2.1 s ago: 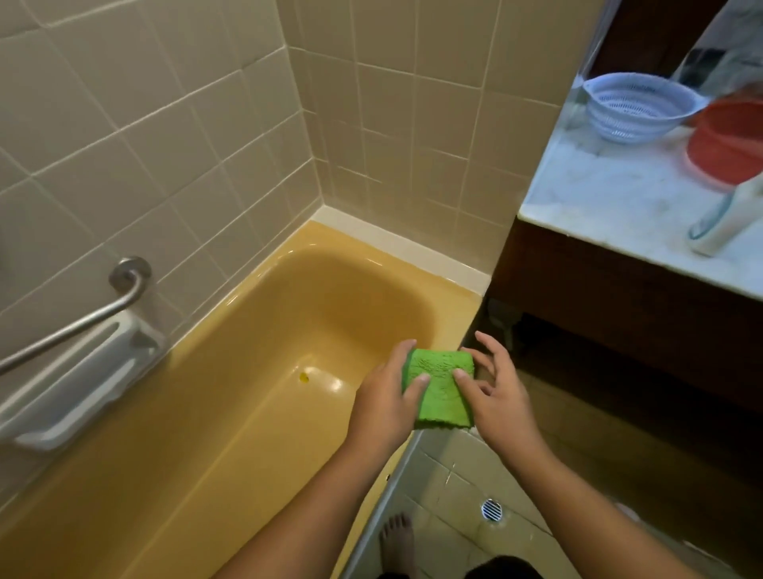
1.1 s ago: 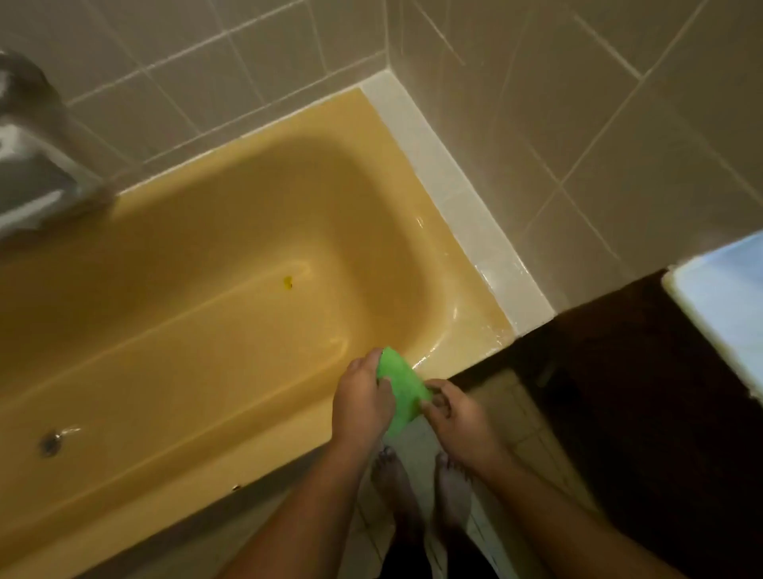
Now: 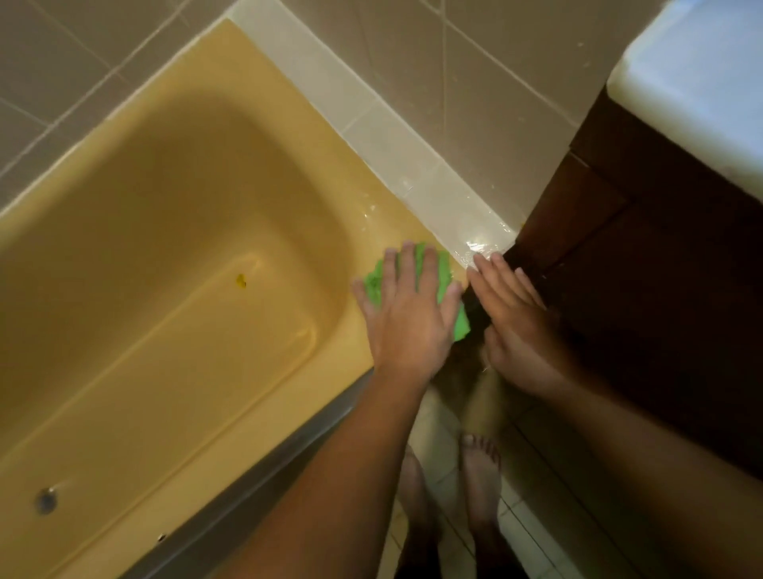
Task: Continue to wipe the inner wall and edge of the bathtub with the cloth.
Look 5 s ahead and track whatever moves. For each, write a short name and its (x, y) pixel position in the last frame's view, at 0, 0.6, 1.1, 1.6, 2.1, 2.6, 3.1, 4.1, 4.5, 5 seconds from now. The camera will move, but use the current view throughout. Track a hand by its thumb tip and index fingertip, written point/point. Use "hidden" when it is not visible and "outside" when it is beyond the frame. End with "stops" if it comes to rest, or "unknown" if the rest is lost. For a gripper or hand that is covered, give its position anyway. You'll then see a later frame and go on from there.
green cloth: (417, 290) (421, 277) (404, 322) (434, 290) (387, 231) (402, 280) (384, 216) (284, 107) (241, 69) (186, 69)
left hand: (451, 281)/(424, 246) (456, 274)/(435, 245) (426, 338)/(436, 306) (465, 306)/(464, 265) (407, 225)/(391, 201) (426, 298)/(432, 259) (407, 230)/(415, 210) (301, 112)/(311, 103) (257, 71)/(266, 63) (201, 55)/(202, 46)
right hand: (498, 329)/(473, 267) (508, 326)/(486, 255) (504, 327)/(486, 255) (507, 329)/(479, 254) (503, 329)/(480, 253) (459, 290)/(457, 247) (412, 284)/(437, 230) (297, 148)/(325, 110) (268, 122)/(291, 80) (258, 112)/(279, 70)

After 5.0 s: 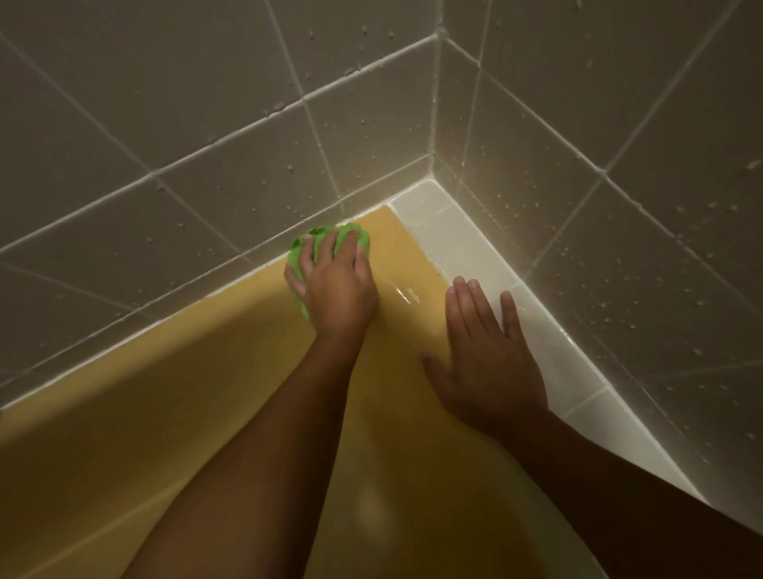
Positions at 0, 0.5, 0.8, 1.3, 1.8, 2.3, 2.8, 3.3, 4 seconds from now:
green cloth: (328, 260) (436, 311) (482, 376) (607, 565) outside outside outside outside (367, 393)
left hand: (355, 252)/(352, 234) (469, 325)/(477, 304) (514, 403)/(525, 374) outside/(661, 562) outside outside outside outside (334, 377)/(317, 361)
right hand: (425, 351)/(455, 294) (477, 403)/(490, 349) (521, 467)/(537, 406) outside outside outside outside outside (389, 390)/(393, 330)

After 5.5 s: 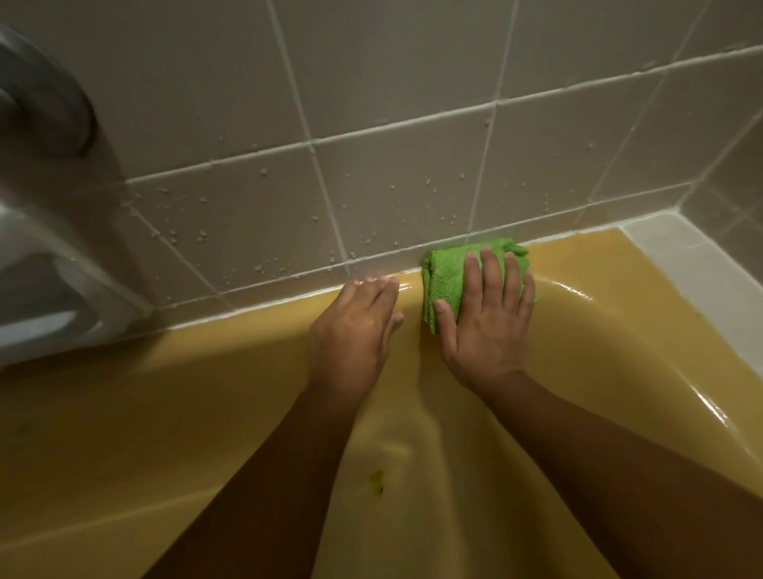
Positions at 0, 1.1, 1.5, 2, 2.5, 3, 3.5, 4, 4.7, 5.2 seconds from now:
green cloth: (475, 281) (238, 337) (128, 367) outside outside outside outside outside (65, 325) outside
left hand: (394, 313)/(387, 282) (155, 376)/(139, 335) (28, 415)/(13, 367) outside outside outside outside outside (84, 359)/(88, 306) outside
right hand: (444, 295)/(481, 255) (210, 360)/(237, 311) (96, 391)/(117, 337) outside outside outside (66, 426)/(49, 341) (82, 432)/(50, 329) (141, 388)/(106, 323) outside

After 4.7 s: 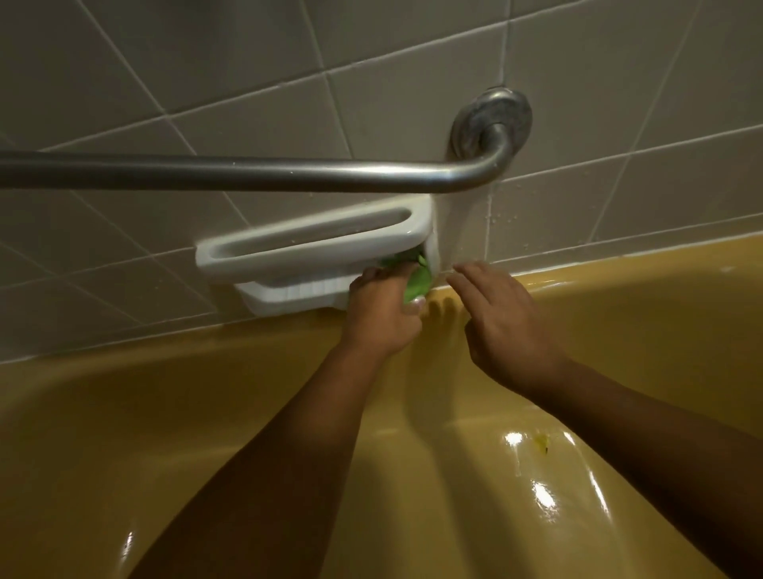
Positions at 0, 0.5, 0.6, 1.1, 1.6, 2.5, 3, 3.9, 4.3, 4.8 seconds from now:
green cloth: (405, 277) (246, 342) (214, 320) (236, 304) (175, 244) (301, 240) (367, 231) (397, 279) (341, 292) (319, 322)
left hand: (421, 300)/(415, 266) (234, 324)/(229, 310) (198, 309)/(183, 296) (245, 311)/(231, 295) (187, 266)/(165, 233) (328, 233)/(324, 232) (396, 234)/(383, 227) (406, 321)/(429, 289) (356, 338)/(361, 292) (322, 342)/(316, 315)
right hand: (478, 318)/(458, 274) (264, 268)/(269, 251) (221, 273)/(235, 260) (205, 261)/(241, 262) (219, 255)/(251, 266) (408, 267)/(382, 234) (497, 210)/(492, 196) (451, 253)/(486, 178) (391, 285)/(390, 226) (344, 346)/(337, 303)

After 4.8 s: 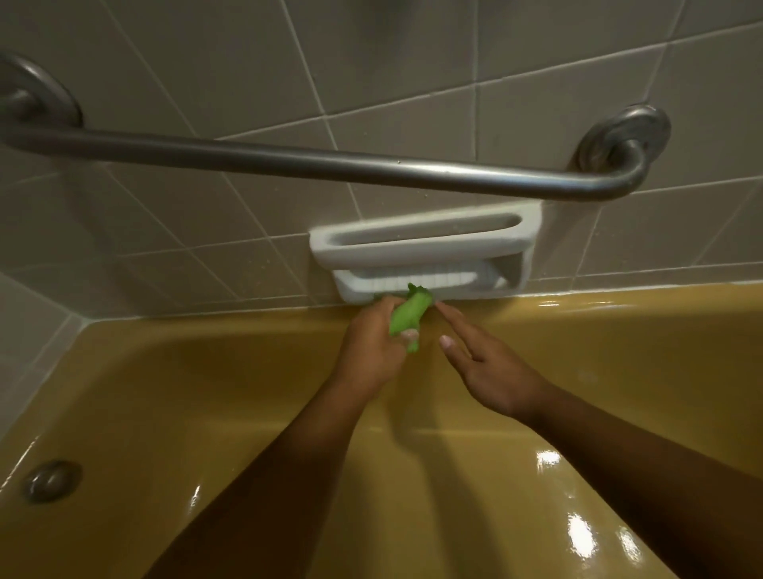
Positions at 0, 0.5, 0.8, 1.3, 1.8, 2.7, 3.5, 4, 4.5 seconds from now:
green cloth: (409, 314) (402, 411) (374, 417) (392, 381) (432, 354) (405, 321) (290, 322) (185, 330) (94, 351)
left hand: (411, 333)/(406, 307) (366, 374)/(384, 377) (350, 395)/(356, 393) (378, 371)/(375, 368) (417, 347)/(406, 353) (319, 327)/(311, 313) (220, 338)/(217, 315) (118, 358)/(117, 340) (67, 389)/(58, 383)
right hand: (442, 338)/(435, 298) (427, 370)/(431, 339) (398, 382)/(399, 354) (403, 379)/(408, 356) (452, 353)/(451, 346) (394, 339)/(389, 305) (280, 343)/(274, 313) (172, 351)/(169, 321) (75, 370)/(88, 347)

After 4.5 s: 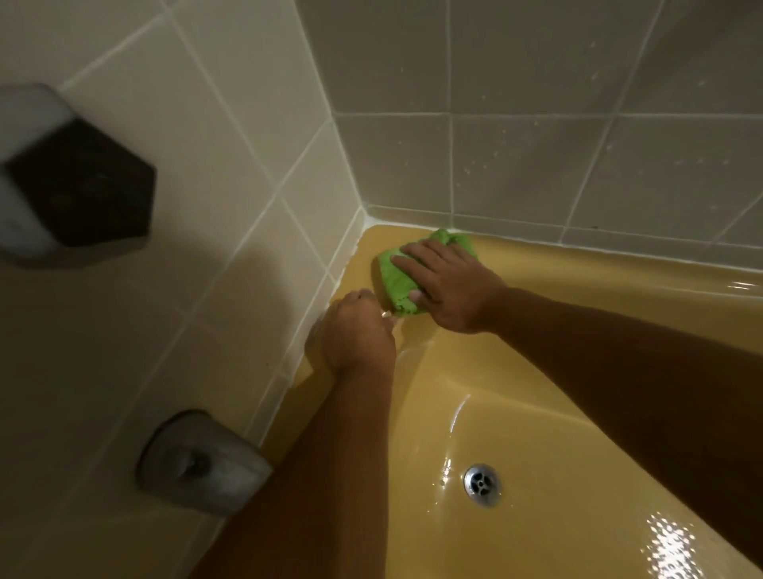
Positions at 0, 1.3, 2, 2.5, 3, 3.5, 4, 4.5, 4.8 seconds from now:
green cloth: (423, 269) (395, 262) (336, 364) (351, 342) (398, 343) (335, 362) (281, 513) outside outside
left hand: (388, 314)/(368, 301) (332, 339)/(330, 326) (241, 362)/(232, 419) (244, 362)/(235, 416) (242, 363)/(232, 421) (243, 367)/(230, 421) (250, 409)/(245, 425) outside/(246, 495) outside
right hand: (410, 291)/(399, 259) (369, 272)/(375, 246) (326, 389)/(321, 351) (345, 356)/(363, 322) (401, 338)/(419, 337) (315, 385)/(321, 338) (244, 543)/(254, 482) outside outside

